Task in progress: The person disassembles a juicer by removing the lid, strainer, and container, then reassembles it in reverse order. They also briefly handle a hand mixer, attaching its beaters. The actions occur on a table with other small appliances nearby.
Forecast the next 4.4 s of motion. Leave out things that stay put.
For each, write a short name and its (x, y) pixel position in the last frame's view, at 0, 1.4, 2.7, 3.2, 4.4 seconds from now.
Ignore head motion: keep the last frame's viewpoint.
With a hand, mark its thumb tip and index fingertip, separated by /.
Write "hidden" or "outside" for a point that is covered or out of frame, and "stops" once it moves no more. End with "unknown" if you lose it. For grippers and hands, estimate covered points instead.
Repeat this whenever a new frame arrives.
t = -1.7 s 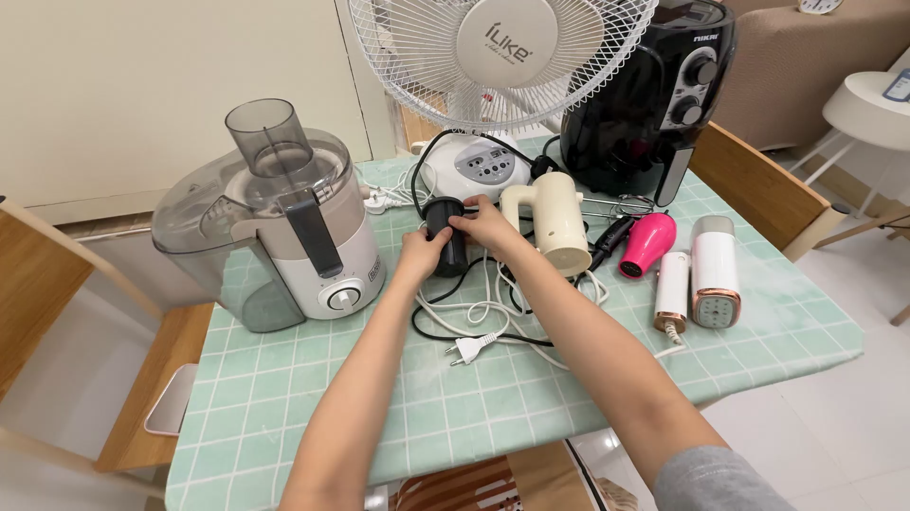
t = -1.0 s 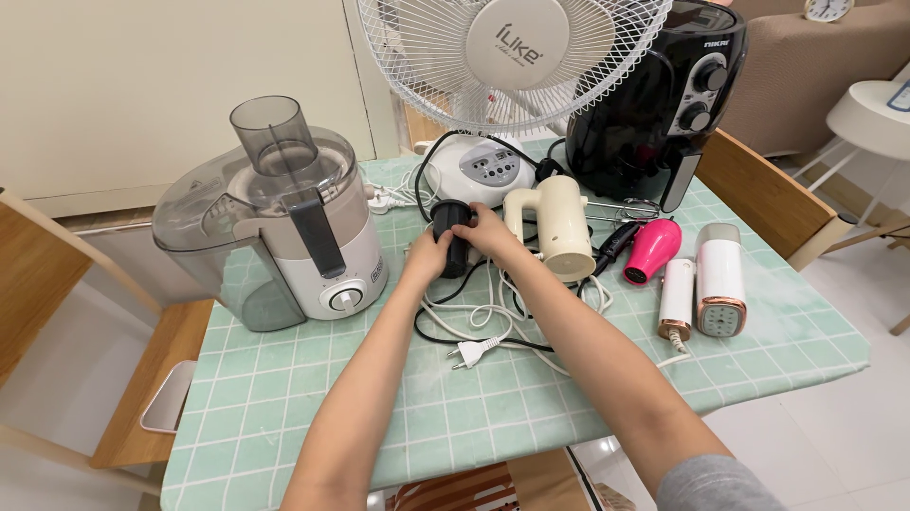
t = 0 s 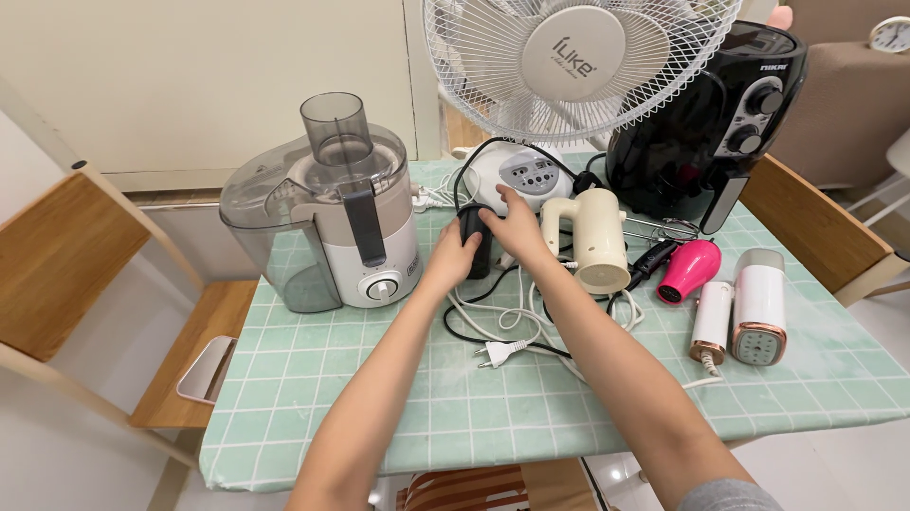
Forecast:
black juicer food pusher: (476, 240) (408, 275) stops
left hand: (477, 233)/(455, 214) (340, 213)/(343, 183) (343, 217)/(348, 192) (358, 227)/(339, 177) (365, 225)/(354, 181)
right hand: (481, 212)/(500, 183) (377, 258)/(377, 265) (378, 265)/(380, 274) (381, 261)/(380, 268) (376, 267)/(382, 279)

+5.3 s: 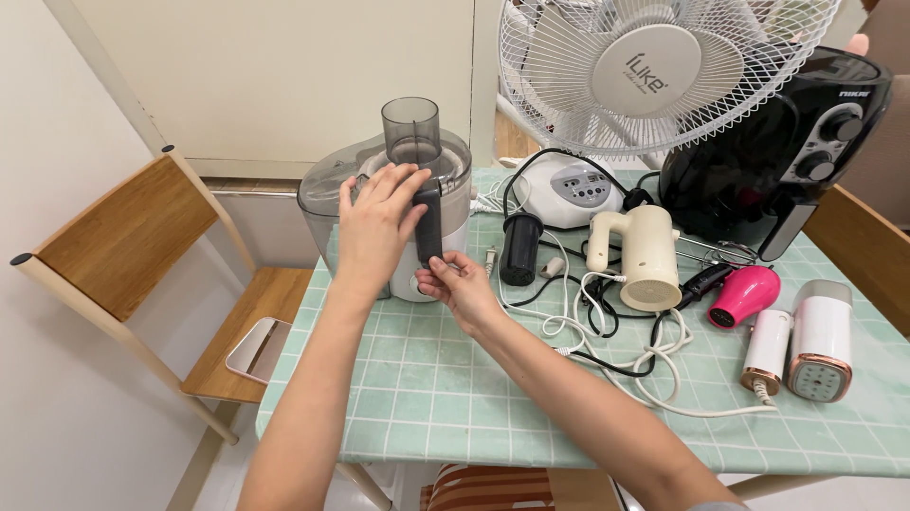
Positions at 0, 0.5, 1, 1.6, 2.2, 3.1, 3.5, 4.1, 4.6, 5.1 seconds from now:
clear juicer lid with feed chute: (400, 153) (400, 153) (399, 151) (395, 149) (396, 155) (386, 143) (387, 140) (396, 141) (432, 129) (479, 117)
dark grey juicer locking latch: (428, 224) (430, 229) (430, 229) (430, 229) (430, 229) (430, 216) (432, 218) (439, 249) (434, 288) (431, 285)
left hand: (423, 209)/(422, 171) (420, 205)/(425, 176) (420, 206)/(426, 174) (419, 203)/(424, 166) (439, 281)/(423, 235) (436, 263)/(424, 257) (433, 251)/(413, 243) (437, 258)/(434, 244) (419, 282)/(436, 273) (389, 267)/(403, 247)
right hand: (436, 259)/(434, 264) (466, 162)/(486, 175) (403, 156)/(424, 120) (401, 149)/(421, 113) (403, 147)/(422, 116) (413, 135)/(433, 101) (415, 142)/(438, 93) (432, 152)/(466, 94) (488, 130)/(501, 105) (545, 123)/(520, 116)

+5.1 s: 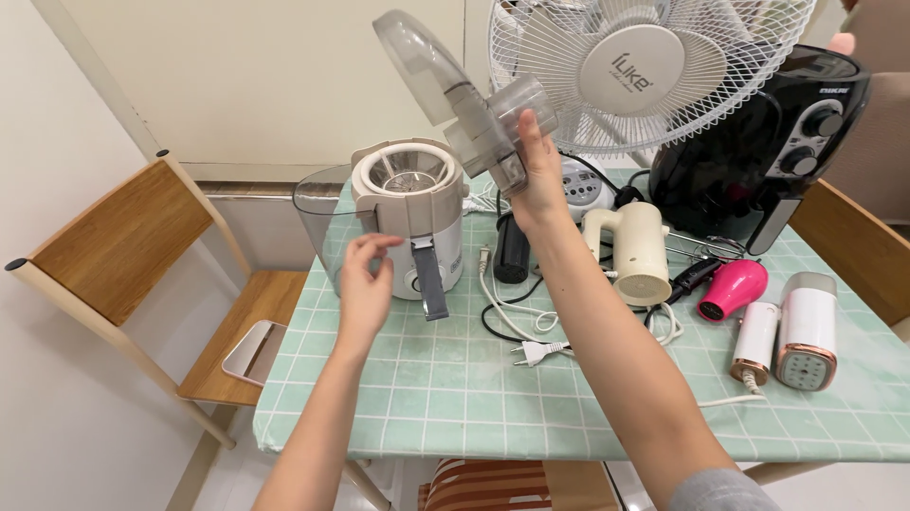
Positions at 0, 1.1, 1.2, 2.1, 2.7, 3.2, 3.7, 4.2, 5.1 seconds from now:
clear juicer lid with feed chute: (471, 114) (686, 191) (706, 199) (727, 233) (703, 234) (703, 232) (707, 238) stops
left hand: (387, 260)/(399, 241) (606, 145)/(611, 135) (633, 146)/(635, 138) (662, 213)/(637, 203) (648, 217)/(618, 207) (650, 214)/(611, 201) (656, 193)/(617, 172) (552, 161)/(535, 140) (344, 147)/(354, 140)
right hand: (534, 118)/(510, 113) (765, 208)/(721, 207) (787, 211)/(751, 211) (774, 243)/(809, 217) (745, 238)/(781, 213) (745, 238)/(799, 207) (778, 195)/(844, 165) (612, 189)/(637, 153) (451, 160)/(453, 157)

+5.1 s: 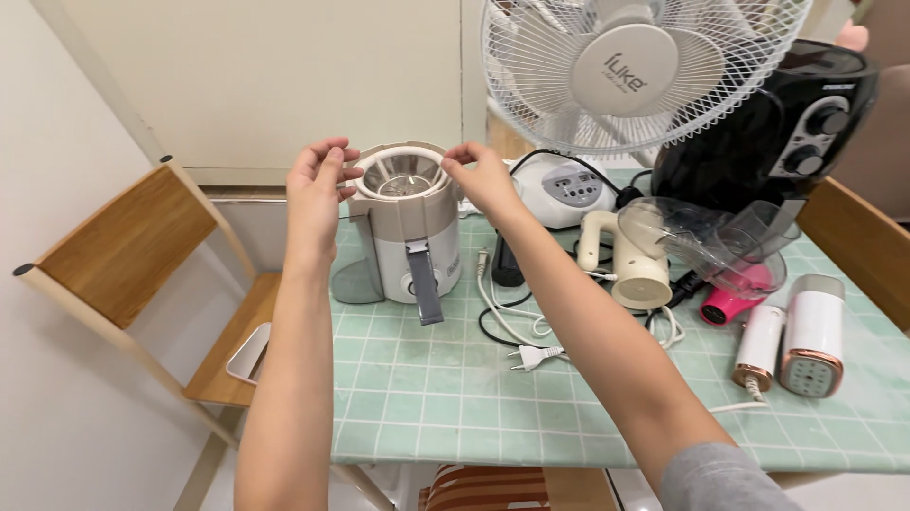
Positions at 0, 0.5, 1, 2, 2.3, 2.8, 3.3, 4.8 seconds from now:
white-rimmed metal mesh strainer: (402, 175) (400, 172) (398, 170) (398, 171) (398, 169) (398, 169) (397, 169) (422, 129)
left hand: (335, 151)/(345, 144) (355, 163)/(350, 160) (353, 171)/(350, 165) (358, 173)/(352, 166) (354, 169)/(352, 162) (356, 167)/(348, 160) (355, 171)/(350, 164) (373, 129)/(370, 118)
right hand: (444, 162)/(447, 159) (433, 163)/(445, 146) (430, 167)/(438, 159) (430, 170)/(439, 162) (432, 170)/(439, 165) (431, 167)/(439, 162) (431, 169)/(438, 165) (469, 118)/(466, 103)

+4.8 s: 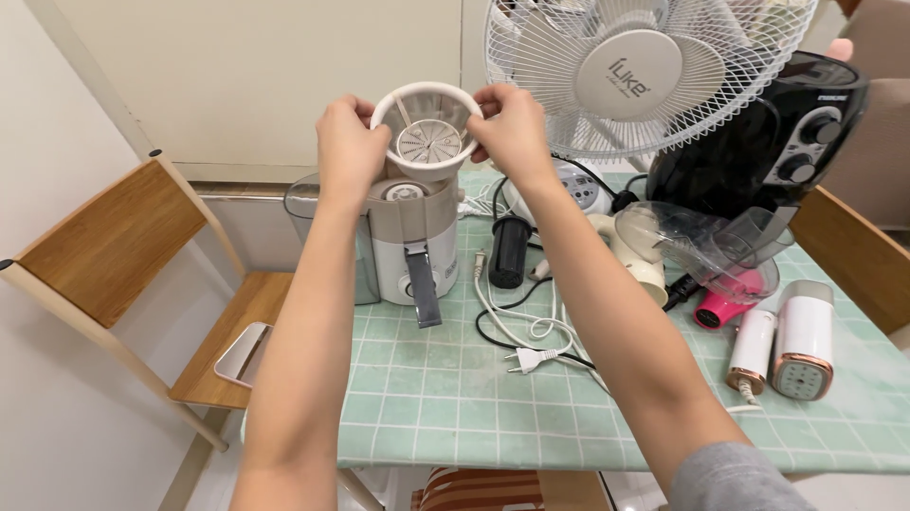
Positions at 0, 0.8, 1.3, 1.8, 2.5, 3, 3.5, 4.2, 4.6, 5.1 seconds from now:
white-rimmed metal mesh strainer: (427, 131) (573, 205) (571, 227) (571, 232) (576, 228) (576, 226) (570, 222) (568, 227) (576, 234) (559, 239)
left hand: (376, 130)/(373, 118) (521, 196)/(517, 183) (528, 224)/(519, 204) (534, 232)/(521, 209) (538, 237)/(521, 207) (550, 239)/(529, 205) (539, 232)/(522, 212) (549, 239)/(522, 212) (555, 235)/(528, 201) (477, 185)/(471, 162)
right hand: (476, 120)/(473, 105) (603, 201)/(612, 179) (589, 235)/(601, 216) (586, 247)/(601, 228) (571, 254)/(588, 228) (570, 249)/(582, 230) (562, 254)/(577, 232) (560, 259)/(576, 234) (568, 246)/(578, 222) (510, 215)/(514, 190)

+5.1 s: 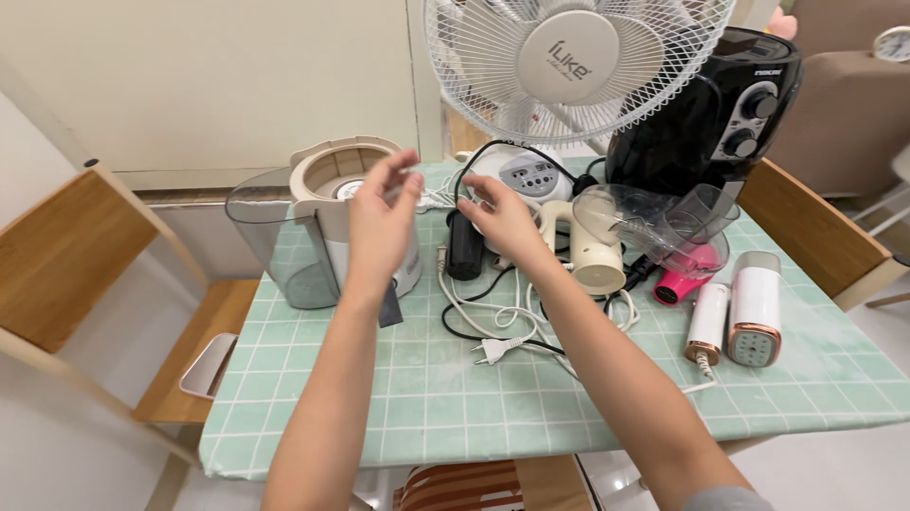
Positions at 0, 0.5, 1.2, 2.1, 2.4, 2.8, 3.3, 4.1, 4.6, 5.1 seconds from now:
beige juice collector bowl: (337, 185) (337, 185) (355, 187) (354, 189) (354, 190) (346, 155) (360, 157) (486, 182) (522, 204) (528, 204)
left hand: (417, 176)/(412, 154) (266, 144)/(257, 139) (295, 173)/(286, 169) (303, 179)/(279, 163) (300, 177)/(278, 167) (287, 125)/(286, 137) (304, 129)/(304, 140) (443, 161)/(439, 166) (487, 189)/(468, 180) (497, 188)/(483, 183)
right hand: (460, 205)/(463, 180) (400, 160)/(410, 149) (397, 162)/(393, 159) (404, 155)/(405, 163) (403, 153)/(405, 161) (405, 120)/(405, 129) (421, 124)/(418, 130) (547, 156)/(534, 154) (577, 181)/(568, 177) (581, 179)/(575, 177)

